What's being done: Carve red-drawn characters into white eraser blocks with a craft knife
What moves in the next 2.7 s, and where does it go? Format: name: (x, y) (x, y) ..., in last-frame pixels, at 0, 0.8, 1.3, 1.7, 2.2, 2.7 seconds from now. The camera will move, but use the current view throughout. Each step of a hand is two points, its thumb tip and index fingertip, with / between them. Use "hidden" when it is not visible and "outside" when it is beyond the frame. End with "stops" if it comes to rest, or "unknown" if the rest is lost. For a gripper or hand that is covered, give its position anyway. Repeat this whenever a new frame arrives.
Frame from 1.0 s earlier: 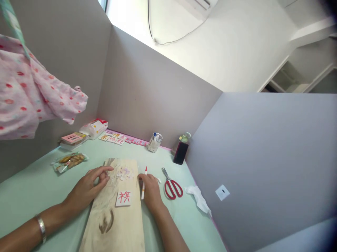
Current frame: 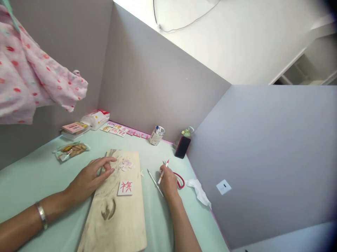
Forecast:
white marker with red tip: (163, 173) (150, 188) (147, 191) (149, 187) (147, 186) (141, 187)
small white marker cap: (147, 175) (122, 179) (122, 179) (119, 179) (119, 182) (120, 187)
left hand: (112, 168)/(114, 162) (121, 175)/(121, 179) (121, 173)/(121, 178) (122, 178)/(119, 174) (122, 184)/(122, 176) (121, 189)/(123, 182)
right hand: (155, 168)/(158, 167) (145, 180)/(131, 179) (141, 180)/(133, 187) (136, 181)/(138, 181) (138, 178)/(137, 186) (129, 183)/(130, 191)

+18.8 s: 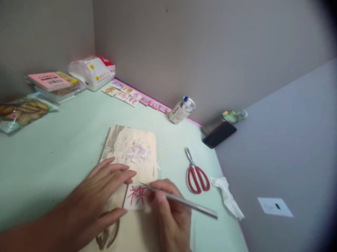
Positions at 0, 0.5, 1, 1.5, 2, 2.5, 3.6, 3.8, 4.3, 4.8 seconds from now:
silver craft knife: (179, 200) (176, 215) (190, 213) (176, 222) (175, 220) (173, 221) stops
left hand: (119, 197)/(133, 176) (121, 203)/(135, 179) (118, 198)/(137, 176) (119, 194)/(140, 173) (122, 193)/(140, 175) (125, 192)/(139, 175) (125, 190)/(139, 176) (123, 191)/(139, 177) stops
right hand: (155, 190)/(148, 188) (150, 191)/(147, 199) (161, 189)/(158, 196) (144, 201)/(145, 211) (143, 200)/(145, 215) (141, 200)/(146, 215) (143, 202)/(144, 214) (144, 203)/(146, 216) (143, 203)/(145, 217) (141, 204)/(144, 216)

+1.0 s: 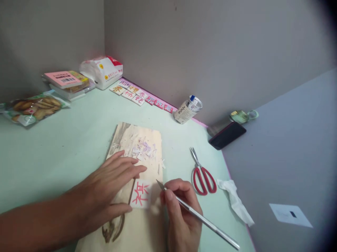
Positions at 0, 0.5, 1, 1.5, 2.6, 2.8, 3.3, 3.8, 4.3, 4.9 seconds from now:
white eraser block with red character: (141, 194) (138, 190) stops
silver craft knife: (197, 214) (181, 222) (180, 220) (179, 220) (176, 223) (177, 222) (177, 222) (177, 222) stops
left hand: (124, 194)/(143, 173) (124, 190)/(146, 170) (128, 189)/(146, 172) stops
right hand: (167, 187)/(164, 194) (150, 198)/(150, 209) (148, 197)/(150, 212) (147, 197)/(151, 212) (149, 199)/(150, 211) (149, 200)/(152, 213) (149, 200)/(151, 214) (146, 200)/(150, 213) (145, 205)/(149, 215) (145, 206)/(149, 219)

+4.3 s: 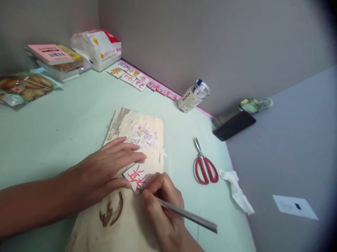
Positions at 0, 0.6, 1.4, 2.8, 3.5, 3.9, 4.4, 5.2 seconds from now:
white eraser block with red character: (135, 176) (135, 177) (136, 178) (139, 187) stops
silver craft knife: (178, 209) (178, 211) (173, 227) (173, 207) (176, 224) (168, 228) (170, 227) (174, 227)
left hand: (127, 176)/(143, 160) (128, 175)/(143, 161) (135, 179)/(144, 165) (127, 196)/(146, 171) (125, 193)/(144, 168) (124, 190)/(144, 169) (125, 188)/(146, 170) (128, 191)/(146, 170)
right hand: (145, 191)/(148, 201) (144, 193)/(148, 205) (144, 201)/(147, 211) (139, 198)/(150, 207) (141, 201)/(146, 214) (140, 201)/(140, 211) (142, 201)/(142, 210) (143, 196)/(145, 211)

